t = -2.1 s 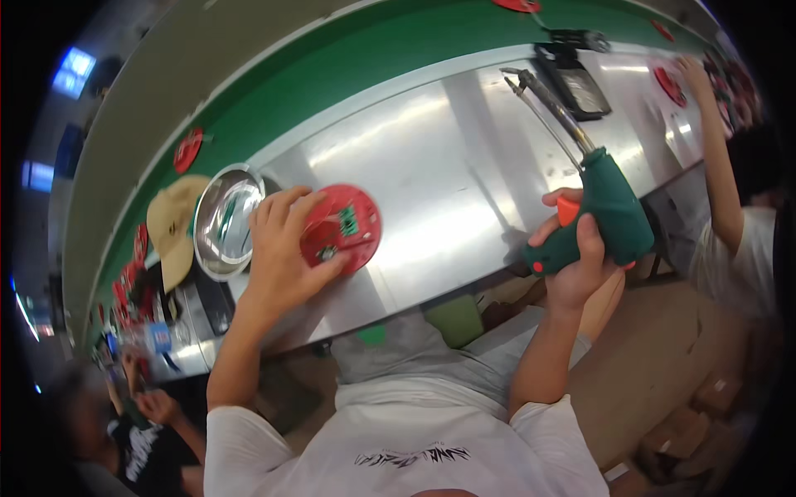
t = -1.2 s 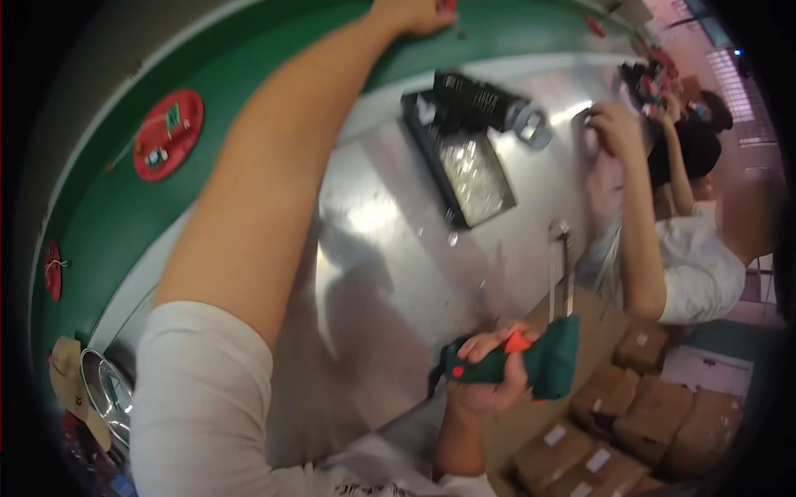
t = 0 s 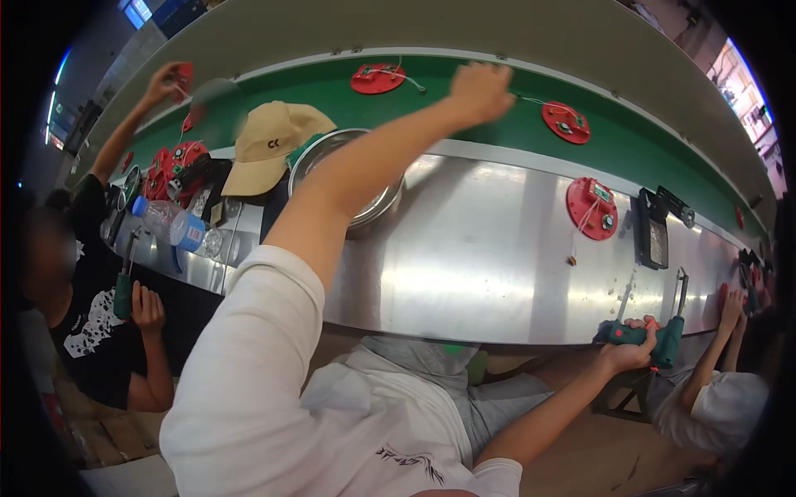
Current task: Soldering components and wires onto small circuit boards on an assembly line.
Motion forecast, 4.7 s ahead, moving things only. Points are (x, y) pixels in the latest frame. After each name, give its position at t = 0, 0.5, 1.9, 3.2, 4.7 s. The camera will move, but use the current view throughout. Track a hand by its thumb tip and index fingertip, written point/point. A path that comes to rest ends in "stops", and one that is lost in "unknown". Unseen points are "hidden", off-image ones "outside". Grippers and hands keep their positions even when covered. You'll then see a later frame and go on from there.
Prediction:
green soldering gun: (665, 340) (668, 338) (624, 311) (564, 346) (575, 333)
red disc with circuit board: (377, 78) (406, 92) (441, 256) stops
short green wire: hidden hidden (351, 166) (439, 259) (448, 263)
left hand: (510, 102)/(503, 75) (412, 83)/(393, 66) (336, 170)/(330, 175) (420, 271)/(429, 261) (428, 273)/(432, 269)
right hand: (652, 326)/(650, 321) (657, 323)/(656, 317) (603, 311)/(602, 293) (533, 358)/(543, 332) (550, 347)/(554, 315)

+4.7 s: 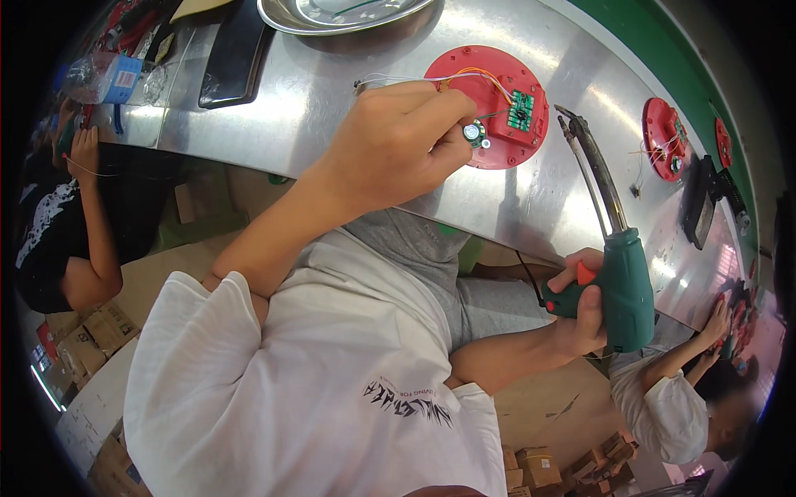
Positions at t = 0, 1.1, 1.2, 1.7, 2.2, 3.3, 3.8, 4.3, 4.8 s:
green soldering gun: (624, 286) (635, 236) (638, 236) (629, 274) (602, 274) (612, 293) (574, 278) (585, 271) (598, 260)
short green wire: (489, 117) hidden hidden hidden (473, 95) (464, 90) (463, 99) (468, 98) (476, 100)
left hand: (452, 123)/(461, 119) (461, 116)/(468, 101) (465, 111)/(477, 94) (458, 121)/(469, 103) (459, 97)/(463, 83) (443, 90)/(446, 71) (451, 103)/(453, 78) stops
right hand: (593, 290)/(602, 245) (616, 249)/(614, 222) (616, 238)/(609, 226) (599, 266)/(602, 241) (575, 275)/(581, 238) (574, 297)/(587, 252) (538, 278)/(558, 246) (542, 277)/(565, 240) (561, 271)/(570, 234)

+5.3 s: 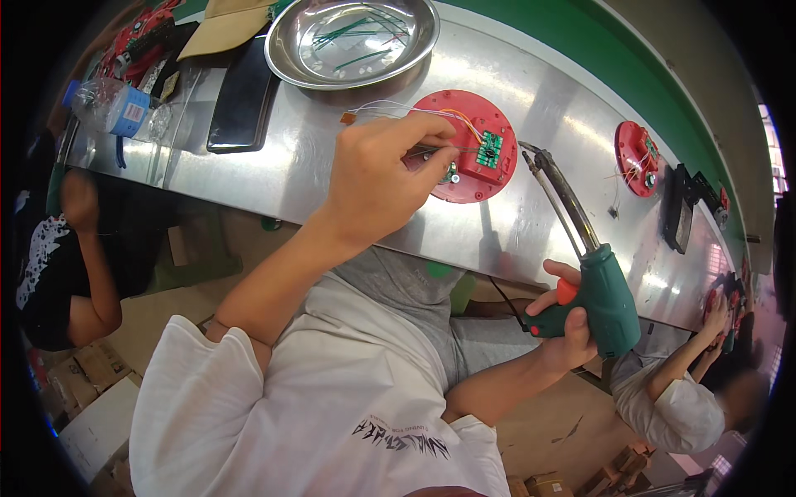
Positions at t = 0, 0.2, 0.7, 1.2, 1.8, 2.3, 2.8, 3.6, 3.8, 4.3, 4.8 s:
green soldering gun: (607, 296) (612, 296) (637, 291) (644, 306) (641, 297) (643, 287) (645, 286) (647, 280) (648, 283) (646, 278) (653, 280)
red disc with circuit board: (460, 145) (460, 145) (460, 145) (567, 111) (737, 128) stops
red disc with circuit board: outside outside outside outside outside (530, 49) (493, 142) (501, 156) stops
short green wire: hidden hidden hidden hidden hidden hidden hidden hidden (361, 28) outside (520, 34)
left hand: (446, 154)/(445, 130) (444, 151)/(444, 130) (450, 156)/(453, 95) (547, 114)/(573, 89) outside (528, 11)/(521, 13) (485, 106)/(470, 96) (348, 31)/(349, 35) (349, 18)/(347, 20) outside (487, 46)/(485, 46)
right hand: (580, 310)/(593, 252) (586, 306)/(597, 251) (624, 294)/(610, 257) (638, 300)/(621, 264) (635, 292)/(621, 265) (636, 280)/(622, 257) (636, 279)/(623, 254) (639, 277)/(620, 251) (636, 280)/(619, 255) (635, 275)/(617, 246) (640, 274)/(624, 249)

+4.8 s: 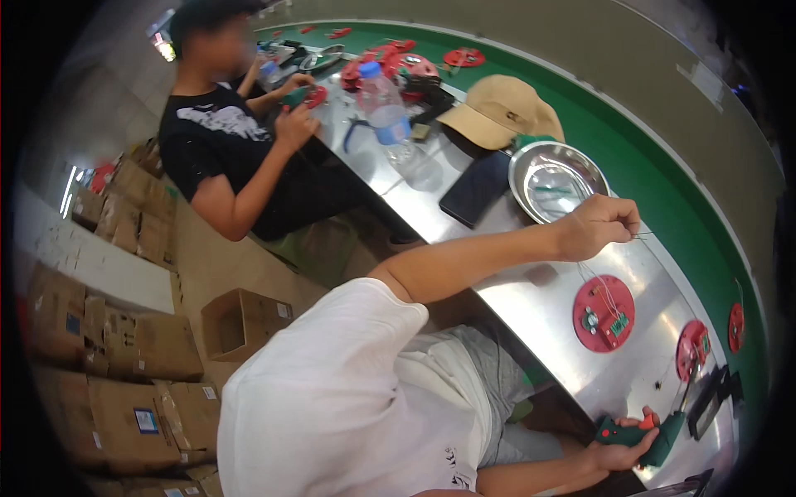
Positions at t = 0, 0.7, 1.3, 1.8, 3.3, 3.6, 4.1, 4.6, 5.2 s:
green soldering gun: (665, 437) (630, 428) (628, 425) (634, 419) (644, 442) (631, 438) (628, 427) (628, 426) (631, 420)
short green wire: (644, 234) (613, 306) (611, 307) (615, 307) (637, 313) hidden hidden hidden hidden
left hand: (625, 237)/(624, 236) (605, 304)/(603, 297) (602, 311)/(601, 302) (609, 311)/(607, 304) (605, 311)/(602, 305) (585, 317)/(582, 312) (587, 320)/(579, 311) stops
right hand: (657, 430)/(653, 410) (608, 428)/(627, 404) (606, 425)/(620, 406) (611, 421)/(626, 401) (626, 440)/(641, 417) (612, 435)/(632, 412) (604, 425)/(622, 411) stops

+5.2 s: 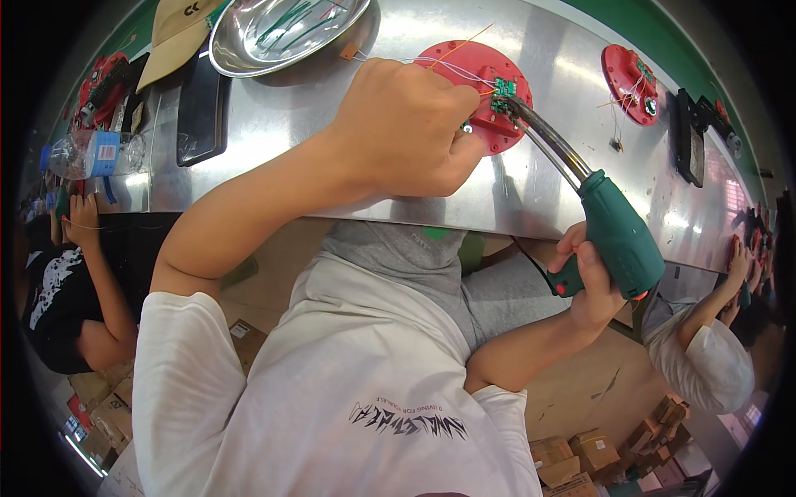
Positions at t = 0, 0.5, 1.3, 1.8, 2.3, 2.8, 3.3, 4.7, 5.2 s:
green soldering gun: (617, 230) (649, 252) (616, 230) (629, 236) (630, 236) (639, 248) (724, 269) (738, 283) (709, 279)
right hand: (580, 246)/(590, 212) (624, 265)/(618, 222) (587, 245)/(586, 213) (598, 250)/(594, 223) (598, 249)/(595, 222) (612, 256)/(616, 229) (713, 253)/(709, 242) (723, 258)/(719, 250) (702, 260)/(698, 247)

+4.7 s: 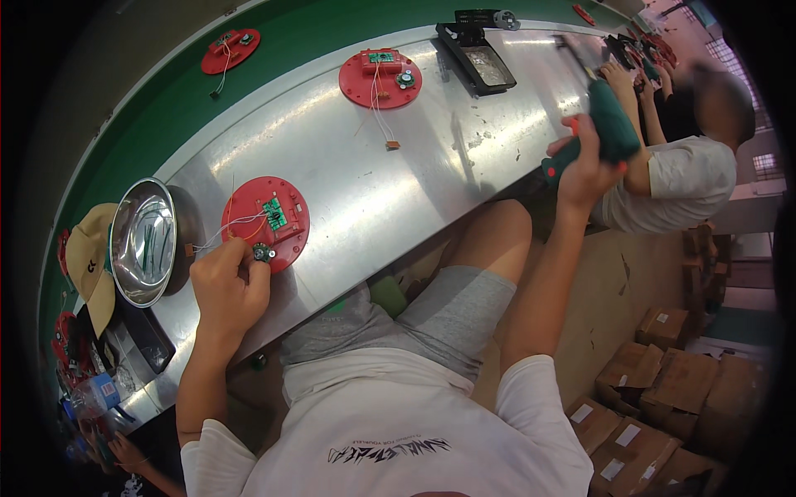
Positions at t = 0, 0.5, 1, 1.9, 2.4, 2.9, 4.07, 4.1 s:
green soldering gun: (611, 121) (580, 147) (630, 189) (549, 151) (538, 171) (531, 161) (538, 134) (541, 133)
red disc with circuit board: (265, 225) (265, 225) (265, 225) (245, 223) (241, 188) (206, 54) stops
red disc with circuit board: (231, 51) (231, 51) (231, 51) (231, 51) (231, 51) (334, 5) (240, 259) (240, 259)
left hand: (252, 260)/(246, 265) (253, 255)/(246, 262) (243, 261)/(237, 266) (247, 247)/(234, 249) (257, 195)/(253, 151) outside (200, 253)/(200, 225) (180, 252)/(178, 227)
right hand: (574, 119)/(569, 115) (556, 142)/(548, 134) (604, 175)/(588, 158) (542, 156)/(508, 140) (524, 171)/(499, 158) (519, 162)/(491, 154) (527, 133)/(503, 130) (530, 134)/(506, 130)

